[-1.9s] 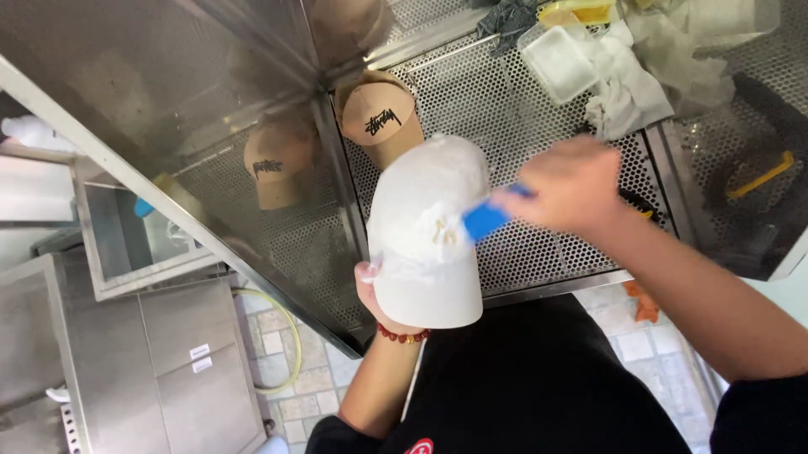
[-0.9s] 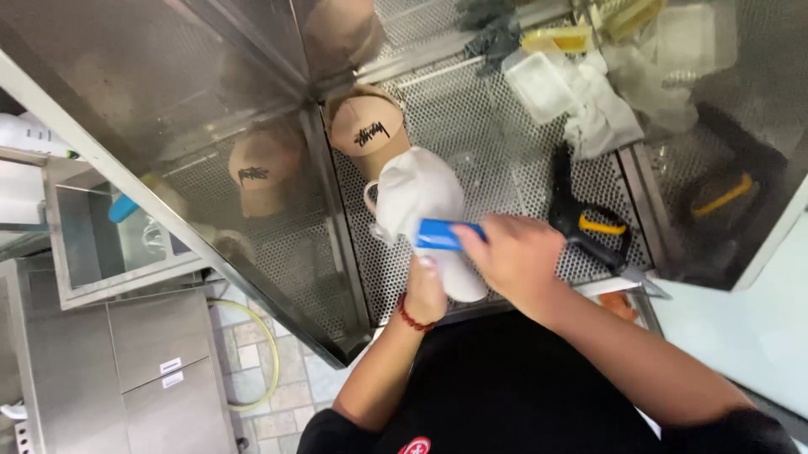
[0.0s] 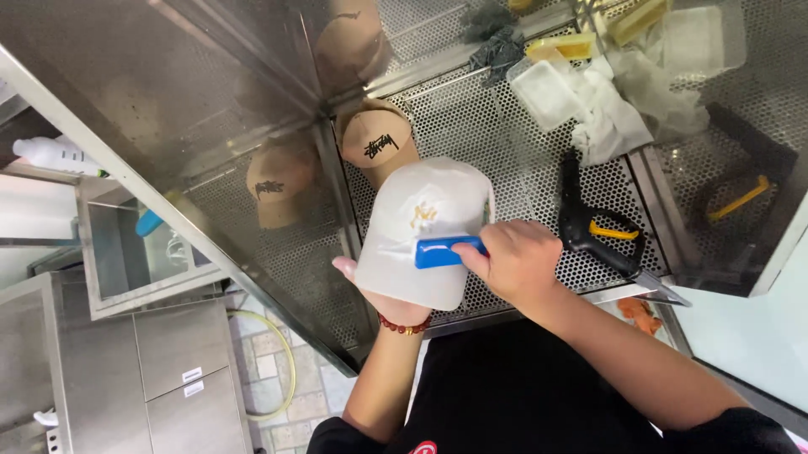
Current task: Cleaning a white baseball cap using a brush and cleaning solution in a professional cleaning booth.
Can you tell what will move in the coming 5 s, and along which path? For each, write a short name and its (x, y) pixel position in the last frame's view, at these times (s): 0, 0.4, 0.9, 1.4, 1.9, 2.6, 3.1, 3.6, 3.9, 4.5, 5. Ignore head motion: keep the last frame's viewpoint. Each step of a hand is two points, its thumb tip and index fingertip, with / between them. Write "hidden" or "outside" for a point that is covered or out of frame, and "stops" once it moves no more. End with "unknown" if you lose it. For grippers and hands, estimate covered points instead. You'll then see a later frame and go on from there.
white baseball cap: (424, 230) (420, 221) (418, 220) (417, 199) (424, 176) (431, 172) (426, 178) (433, 171) (430, 168) (440, 171) (455, 199)
blue and red scrub brush: (448, 251) (477, 251) (482, 249) (454, 235) (455, 225) (465, 225) (448, 219) (423, 252) (436, 231) (402, 245) (435, 184)
left hand: (334, 266)/(394, 212) (348, 251)/(385, 213) (352, 243)/(389, 203) (352, 249)/(385, 202) (370, 238)/(395, 190) (370, 232)/(395, 187) (355, 245)/(390, 197) (362, 233)/(401, 192) (370, 229)/(406, 187) (374, 231)/(411, 198) (428, 251)/(444, 212)
right hand: (452, 248)/(492, 252) (479, 248)/(516, 243) (488, 246)/(522, 250) (456, 236)/(493, 241) (452, 241)/(477, 245) (473, 239)/(481, 243) (458, 237)/(465, 239) (443, 246)/(446, 249) (449, 241)/(468, 239) (428, 257)/(429, 216) (445, 210)/(449, 179)

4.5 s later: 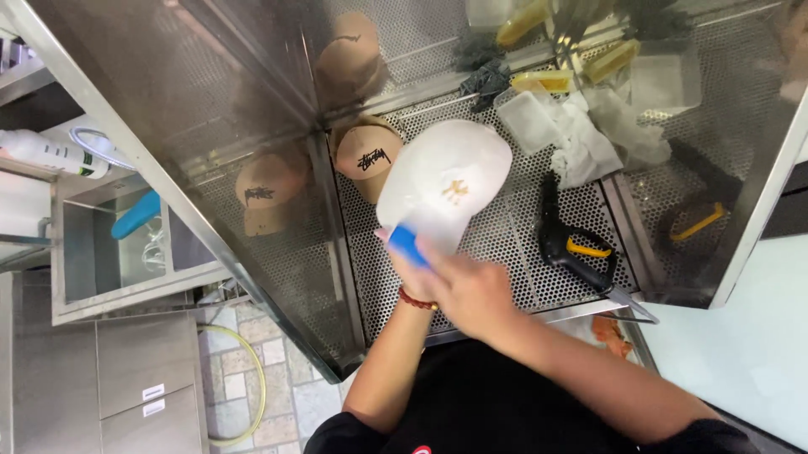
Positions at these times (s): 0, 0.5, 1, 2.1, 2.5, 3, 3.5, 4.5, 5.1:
white baseball cap: (444, 182) (456, 209) (452, 217) (448, 217) (437, 200) (440, 196) (428, 184) (447, 183) (439, 199)
blue and red scrub brush: (409, 246) (443, 191) (431, 194) (411, 221) (398, 268) (418, 222) (430, 257) (492, 187) (431, 255)
left hand: (378, 235)/(414, 206) (429, 257)/(444, 222) (418, 269)/(438, 230) (392, 260)/(424, 237) (373, 237)/(410, 208) (365, 239)/(399, 208) (357, 233)/(383, 197) (407, 241)/(459, 251) (420, 268)/(425, 233)
right hand: (433, 259)/(437, 220) (452, 215)/(456, 188) (439, 243)/(429, 209) (434, 241)/(432, 209) (413, 282)/(411, 245) (427, 250)/(429, 217) (439, 280)/(436, 253) (462, 223)/(474, 211) (430, 278)/(430, 255)

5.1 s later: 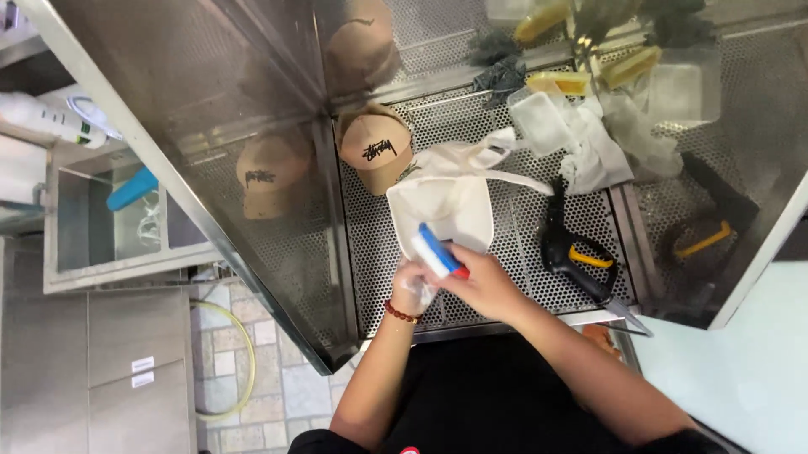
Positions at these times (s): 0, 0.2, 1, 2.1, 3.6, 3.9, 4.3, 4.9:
white baseball cap: (448, 195) (443, 193) (419, 189) (463, 228) (419, 193) (435, 186) (433, 180) (436, 178)
blue and red scrub brush: (438, 253) (450, 256) (461, 182) (502, 198) (490, 162) (415, 221) (420, 205) (403, 211)
left hand: (424, 266)/(431, 230) (429, 252)/(437, 242) (434, 256)/(398, 219) (435, 268)/(390, 250) (360, 220)/(386, 191) (365, 219)/(398, 190) (363, 216)/(399, 185) (368, 216)/(404, 190)
right hand: (435, 277)/(436, 253) (453, 284)/(453, 244) (467, 211)/(466, 179) (499, 228)/(503, 206) (493, 179)/(501, 154) (429, 234)/(424, 205) (424, 228)/(424, 198) (428, 231)/(422, 204)

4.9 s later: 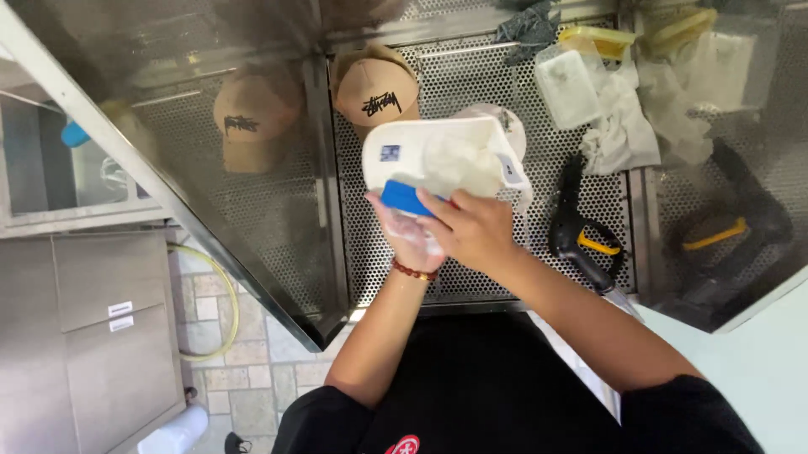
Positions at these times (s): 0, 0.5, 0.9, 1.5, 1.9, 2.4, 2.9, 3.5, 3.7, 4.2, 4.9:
white baseball cap: (447, 159) (444, 167) (439, 168) (452, 166) (462, 169) (482, 173) (468, 176) (480, 176) (478, 179) (468, 175) (463, 177)
blue and red scrub brush: (408, 199) (464, 199) (474, 197) (425, 210) (423, 214) (432, 216) (451, 197) (444, 200) (461, 210) (468, 209) (476, 214)
left hand: (367, 198)/(409, 170) (360, 196)/(410, 154) (350, 205)/(399, 161) (359, 200)/(410, 168) (362, 192)/(412, 158) (380, 193)/(429, 165) (390, 201)/(428, 174) (403, 201)/(452, 191) (392, 200)/(440, 175) (390, 195)/(434, 169) (379, 192)/(421, 158)
right hand: (433, 223)/(430, 194) (478, 221)/(480, 190) (484, 225)/(488, 191) (433, 239)/(429, 211) (444, 237)/(443, 210) (451, 244)/(443, 218) (456, 224)/(461, 192) (459, 237)/(458, 210) (462, 239)/(460, 211) (470, 235)/(468, 206) (479, 227)/(486, 199)

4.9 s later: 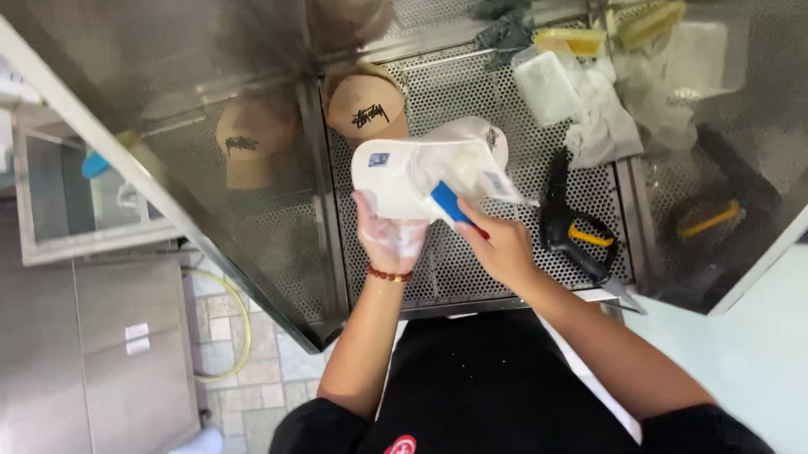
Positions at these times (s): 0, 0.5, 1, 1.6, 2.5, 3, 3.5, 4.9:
white baseball cap: (432, 172) (435, 184) (367, 183) (426, 209) (449, 211) (440, 230) (453, 230) (455, 223)
blue and red scrub brush: (451, 207) (433, 188) (376, 287) (424, 217) (426, 182) (425, 254) (422, 249) (436, 196)
left hand: (351, 192)/(391, 157) (381, 211)/(413, 185) (315, 213)/(339, 187) (367, 232)/(393, 208) (421, 246)/(418, 231) (413, 264)/(410, 238) (420, 267)/(422, 240) (414, 240)/(412, 214)
right hand: (454, 219)/(458, 192) (440, 204)/(446, 188) (392, 307)/(389, 278) (432, 232)/(437, 222) (429, 199)/(423, 207) (430, 273)/(436, 256) (428, 269)/(432, 248) (438, 215)/(441, 192)

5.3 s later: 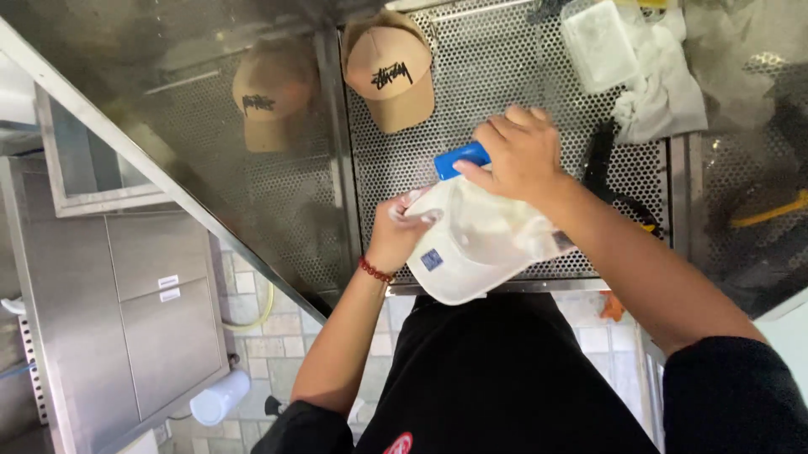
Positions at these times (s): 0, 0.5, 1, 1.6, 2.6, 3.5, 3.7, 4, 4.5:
white baseball cap: (477, 237) (483, 239) (484, 241) (496, 242) (492, 240) (465, 220) (468, 218) (475, 199) (489, 202)
blue and red scrub brush: (462, 160) (462, 181) (453, 196) (476, 175) (476, 197) (569, 100) (563, 119) (461, 196) (450, 165)
left hand: (435, 214)/(436, 193) (440, 221)/(442, 201) (441, 223)/(444, 205) (433, 231)/(441, 218) (436, 221)/(441, 188) (404, 220)/(410, 200) (409, 222)/(413, 199) (424, 225)/(419, 204) (439, 235)/(435, 215)
right hand: (453, 173)/(480, 153) (462, 200)/(484, 162) (459, 200)/(487, 162) (469, 205)/(493, 162) (469, 219)/(494, 167) (551, 115)/(600, 93) (570, 135)/(575, 129) (472, 210)/(473, 182) (462, 183)/(459, 171)

